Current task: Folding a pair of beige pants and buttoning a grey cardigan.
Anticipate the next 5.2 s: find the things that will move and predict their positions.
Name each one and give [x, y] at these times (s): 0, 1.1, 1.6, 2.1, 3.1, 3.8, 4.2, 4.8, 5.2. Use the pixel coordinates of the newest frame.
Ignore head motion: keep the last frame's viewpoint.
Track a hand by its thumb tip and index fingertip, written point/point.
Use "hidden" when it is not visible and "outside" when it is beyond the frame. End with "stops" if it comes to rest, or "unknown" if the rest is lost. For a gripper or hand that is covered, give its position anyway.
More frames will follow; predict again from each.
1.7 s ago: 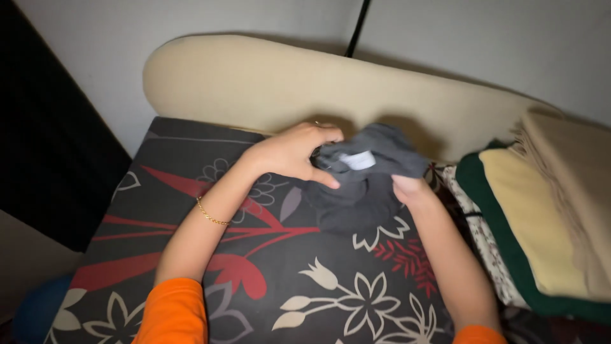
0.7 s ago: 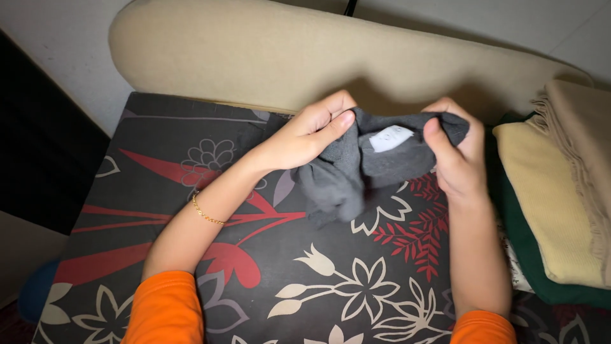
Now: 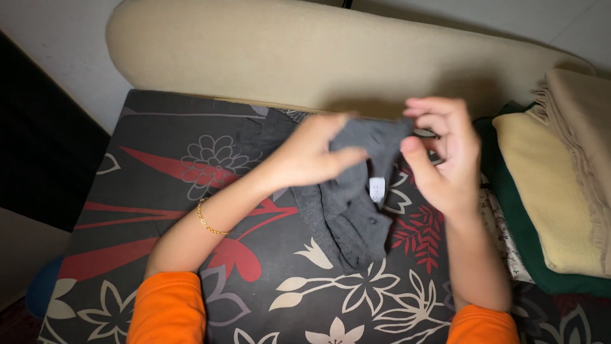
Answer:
grey cardigan: [351, 191] [336, 113] [324, 150] [317, 174] [310, 191] [307, 197] [303, 193] stops
left hand: [365, 164]/[369, 136] [246, 62]/[262, 59] unknown
right hand: [401, 138]/[414, 115] [428, 113]/[427, 89] unknown

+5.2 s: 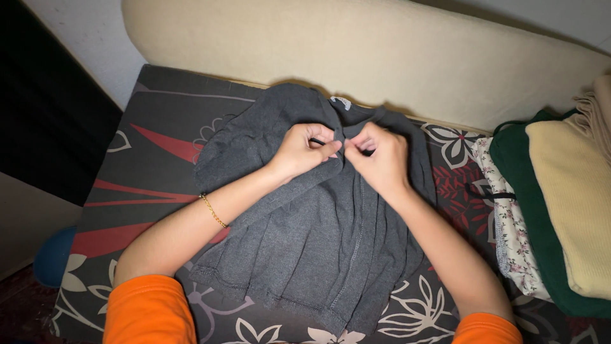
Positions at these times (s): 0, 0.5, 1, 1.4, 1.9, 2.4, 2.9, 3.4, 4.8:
left hand: [337, 143]/[336, 144] [337, 141]/[336, 137] [332, 141]/[339, 137] [335, 142]/[340, 141] [342, 146]/[336, 139] [339, 155]/[332, 152] [332, 150]/[331, 149] [344, 142]/[341, 142] [333, 158]/[334, 161]
right hand: [349, 140]/[359, 141] [351, 141]/[352, 140] [351, 141]/[353, 141] [350, 140]/[352, 140] [347, 147]/[347, 148] [349, 153]/[348, 157] [346, 150]/[347, 151] [353, 146]/[354, 144] [346, 164]/[345, 163]

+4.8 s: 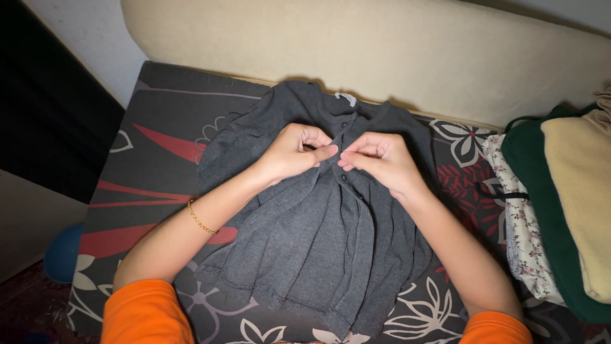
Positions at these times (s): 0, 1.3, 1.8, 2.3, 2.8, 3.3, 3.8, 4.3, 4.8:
left hand: [334, 149]/[335, 153] [344, 158]/[339, 150] [338, 147]/[342, 146] [327, 188]/[316, 167] [301, 186]/[298, 174] [317, 166]/[316, 161] [322, 161]/[320, 159] [326, 155]/[326, 153] [325, 155]/[328, 150]
right hand: [348, 156]/[347, 154] [354, 146]/[355, 145] [350, 147]/[366, 133] [344, 174]/[349, 166] [343, 178]/[344, 170] [338, 172]/[342, 160] [337, 167]/[339, 156] [337, 161]/[341, 153] [335, 160]/[338, 144]

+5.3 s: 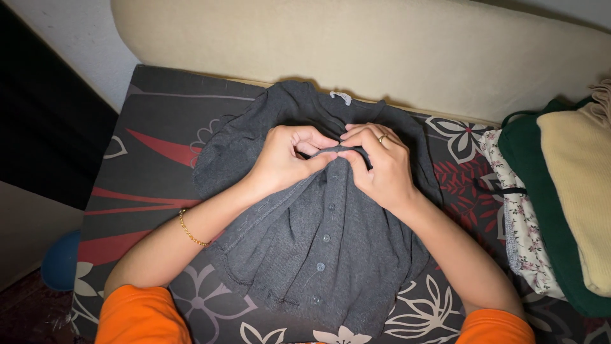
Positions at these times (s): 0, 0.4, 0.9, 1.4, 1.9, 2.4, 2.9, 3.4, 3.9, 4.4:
left hand: [331, 156]/[333, 147] [342, 156]/[339, 151] [344, 159]/[351, 140] [337, 166]/[338, 142] [321, 177]/[320, 170] [321, 175]/[317, 168] [325, 175]/[320, 165] [328, 172]/[327, 163] [333, 172]/[334, 165] [334, 169]/[334, 163]
right hand: [342, 149]/[350, 144] [359, 141]/[361, 141] [362, 143]/[362, 145] [352, 143]/[360, 133] [343, 185]/[346, 177] [347, 173]/[353, 171] [340, 179]/[346, 174] [340, 177]/[349, 173] [344, 169]/[356, 166] [344, 163]/[349, 152]

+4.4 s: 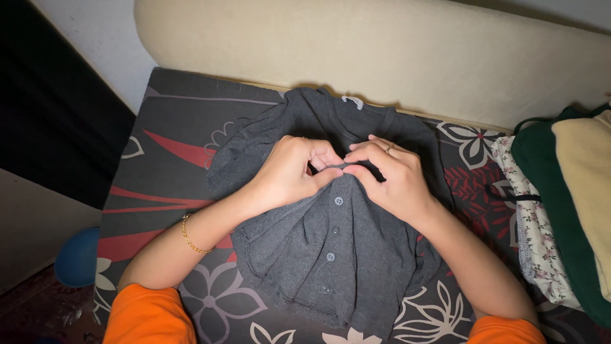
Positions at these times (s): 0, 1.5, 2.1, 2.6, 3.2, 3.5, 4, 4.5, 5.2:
left hand: [338, 172]/[338, 166] [336, 178]/[337, 158] [324, 195]/[314, 186] [332, 192]/[328, 184] [338, 194]/[336, 182] [338, 190]/[336, 182] [340, 188]/[337, 180] [318, 211]/[320, 188] [312, 214]/[314, 207]
right hand: [348, 166]/[353, 155] [350, 160]/[353, 157] [344, 204]/[350, 196] [347, 196]/[349, 191] [345, 189]/[347, 175] [348, 190]/[352, 180] [349, 184]/[355, 178] [348, 211]/[351, 196] [363, 225]/[352, 214]

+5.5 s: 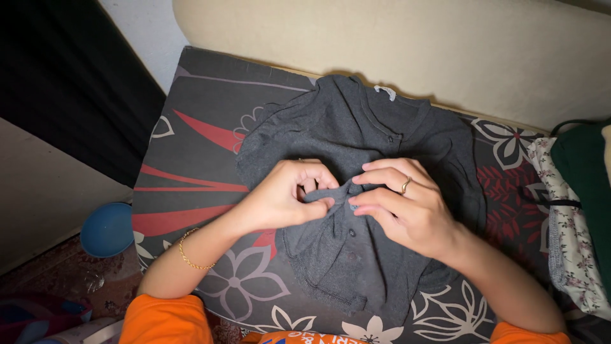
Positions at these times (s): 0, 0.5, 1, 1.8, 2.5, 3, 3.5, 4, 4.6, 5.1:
left hand: [329, 205]/[331, 194] [345, 208]/[341, 195] [349, 203]/[344, 194] [326, 213]/[327, 191] [314, 221]/[318, 210] [335, 221]/[335, 210] [338, 222]/[336, 209] [336, 223]/[332, 213] [342, 228]/[344, 202] [325, 222]/[322, 211]
right hand: [358, 212]/[358, 203] [352, 200]/[363, 188] [360, 187]/[368, 185] [359, 214]/[358, 201] [353, 220]/[344, 211] [353, 215]/[357, 210] [348, 216]/[350, 204] [353, 207]/[350, 198] [357, 203]/[357, 200] [358, 226]/[368, 215]

